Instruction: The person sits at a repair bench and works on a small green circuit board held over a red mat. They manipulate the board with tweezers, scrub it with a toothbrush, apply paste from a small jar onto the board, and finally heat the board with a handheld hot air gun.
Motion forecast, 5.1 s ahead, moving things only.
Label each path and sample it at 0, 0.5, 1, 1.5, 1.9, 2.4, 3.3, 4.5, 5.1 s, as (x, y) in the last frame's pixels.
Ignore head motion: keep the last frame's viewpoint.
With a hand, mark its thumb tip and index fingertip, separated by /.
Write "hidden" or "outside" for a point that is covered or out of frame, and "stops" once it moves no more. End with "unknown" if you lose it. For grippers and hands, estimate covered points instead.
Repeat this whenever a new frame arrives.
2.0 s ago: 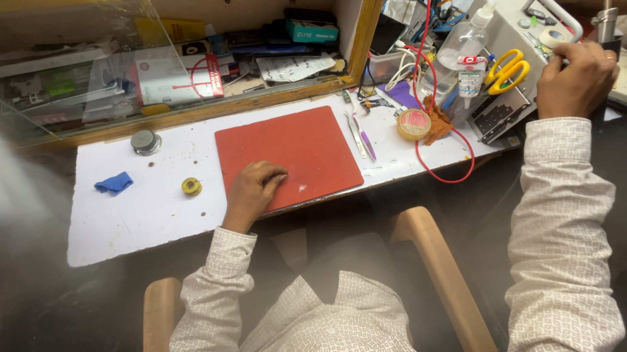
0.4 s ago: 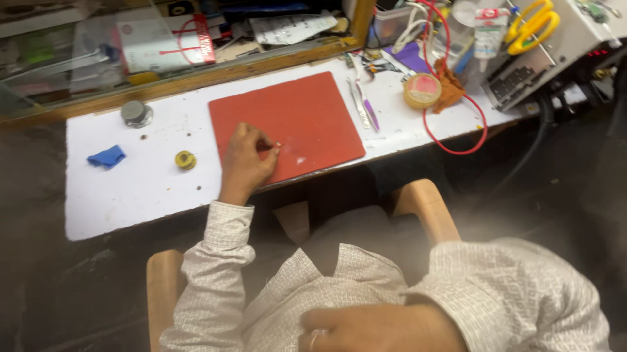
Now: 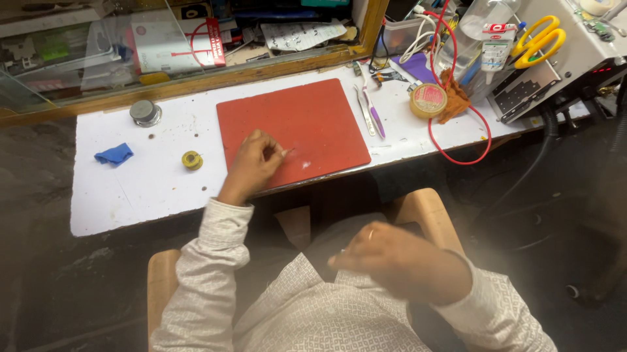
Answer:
round jar lid with red label: (429, 98) (429, 98) (429, 98) (429, 98) (429, 98) (429, 98) (429, 98) (429, 98) (383, 122)
left hand: (284, 153)/(276, 155) (293, 150)/(283, 158) (289, 146)/(280, 146) (286, 158)/(295, 150) (286, 159)/(296, 148) (268, 150)/(276, 136) (260, 146)/(267, 136) (292, 157)/(291, 151) (231, 161)/(231, 155)
right hand: (364, 273)/(332, 259) (376, 219)/(358, 204) (378, 219)/(361, 203) (393, 206)/(379, 187) (594, 23)/(584, 13) (532, 3)/outside (293, 151)/(291, 144) (320, 154)/(306, 146) (395, 112)/(406, 90)

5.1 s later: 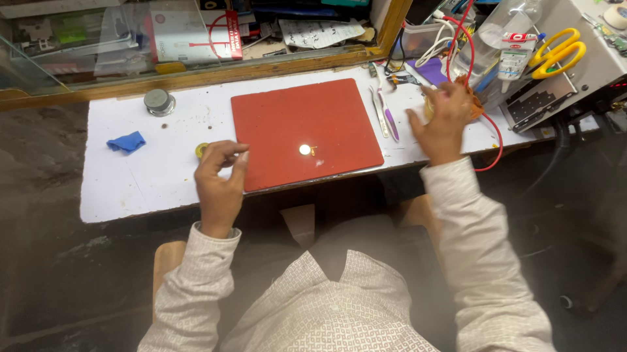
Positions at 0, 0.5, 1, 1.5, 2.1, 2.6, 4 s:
small yellow paste jar: (431, 110) (341, 150) (281, 187) (208, 148) (244, 151) (249, 154) (250, 158)
round jar lid with red label: (401, 122) (349, 147) (289, 185) (426, 90) (430, 95) stops
metal tweezers: (378, 112) (378, 112) (378, 112) (378, 112) (377, 100) (382, 113) (277, 158)
left hand: (245, 155)/(245, 148) (289, 176)/(293, 153) (262, 172)/(290, 163) (173, 141)/(203, 127) (213, 145)/(244, 128) (218, 145)/(249, 130) (218, 143)/(256, 132)
right hand: (409, 114)/(421, 92) (340, 181)/(351, 134) (278, 208)/(286, 157) (419, 95)/(430, 68) (387, 112)/(393, 111) (385, 127)/(381, 119) (280, 162)/(282, 153)

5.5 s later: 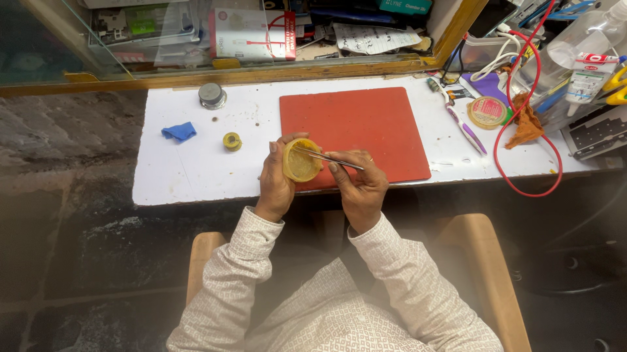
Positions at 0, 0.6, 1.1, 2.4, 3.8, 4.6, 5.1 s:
metal tweezers: (331, 159) (365, 159) (396, 159) (393, 160) (386, 169) (392, 170) (397, 157)
right hand: (329, 166)/(331, 154) (367, 164)/(372, 154) (399, 161)/(403, 154) (393, 162)/(397, 155) (385, 172)/(385, 165) (394, 176)/(392, 167) (402, 168)/(405, 162)

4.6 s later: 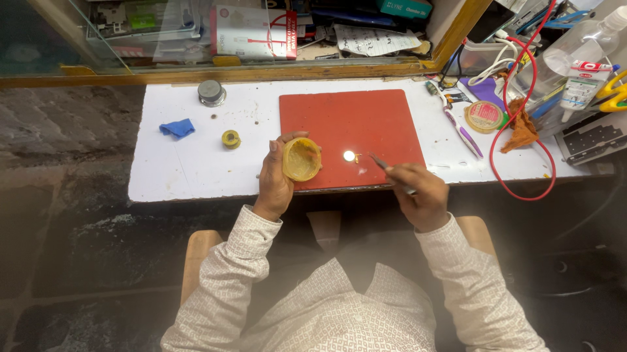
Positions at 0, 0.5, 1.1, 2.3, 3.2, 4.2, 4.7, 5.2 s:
small yellow paste jar: (301, 159) (301, 159) hidden (259, 144) (254, 133) (261, 132) stops
metal tweezers: (390, 172) (395, 159) (382, 162) (451, 145) hidden hidden hidden (412, 157)
black hot air gun with hose: hidden hidden hidden hidden outside (537, 118) (304, 155) (270, 116)
right hand: (392, 178)/(390, 169) (400, 170)/(403, 165) (394, 166)/(394, 160) (448, 154)/(454, 139) outside (585, 222)/outside (370, 310)/(400, 265) (416, 167)/(404, 154)

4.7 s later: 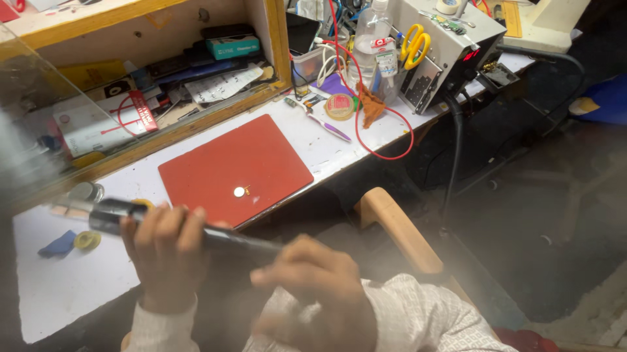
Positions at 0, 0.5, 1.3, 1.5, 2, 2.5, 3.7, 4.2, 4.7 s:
metal tweezers: hidden (295, 169) (272, 155) (279, 164) (276, 173) stops
black hot air gun with hose: (157, 223) (105, 205) (185, 230) (190, 228) (190, 219) (187, 215) (188, 214) (188, 210) (189, 207)
left hand: (219, 222)/(197, 210) (128, 231)/(112, 195) (133, 332)/(181, 236) (135, 315)/(191, 231) (131, 287)/(192, 222) (128, 276)/(191, 215) (129, 273)/(192, 213) (130, 269)/(192, 210) (131, 263)/(192, 206)
right hand: (260, 330)/(264, 278) (301, 176)/(289, 169) (278, 158)/(275, 149) (285, 166)/(280, 159) stops

